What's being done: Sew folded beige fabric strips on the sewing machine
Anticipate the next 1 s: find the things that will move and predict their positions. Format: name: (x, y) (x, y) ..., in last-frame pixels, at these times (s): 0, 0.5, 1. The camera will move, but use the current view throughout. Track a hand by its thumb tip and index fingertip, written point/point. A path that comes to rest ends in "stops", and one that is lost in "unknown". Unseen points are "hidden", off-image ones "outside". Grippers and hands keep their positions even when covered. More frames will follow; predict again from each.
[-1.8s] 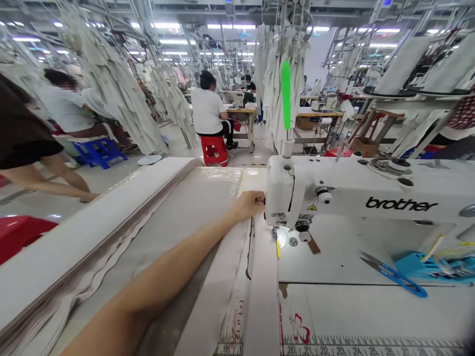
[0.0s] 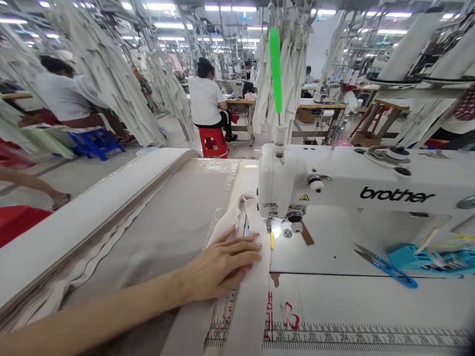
folded beige fabric strip: (252, 280) (257, 260) (258, 250)
left hand: (245, 264)/(262, 262) (258, 227)/(261, 225) (255, 200)/(258, 197)

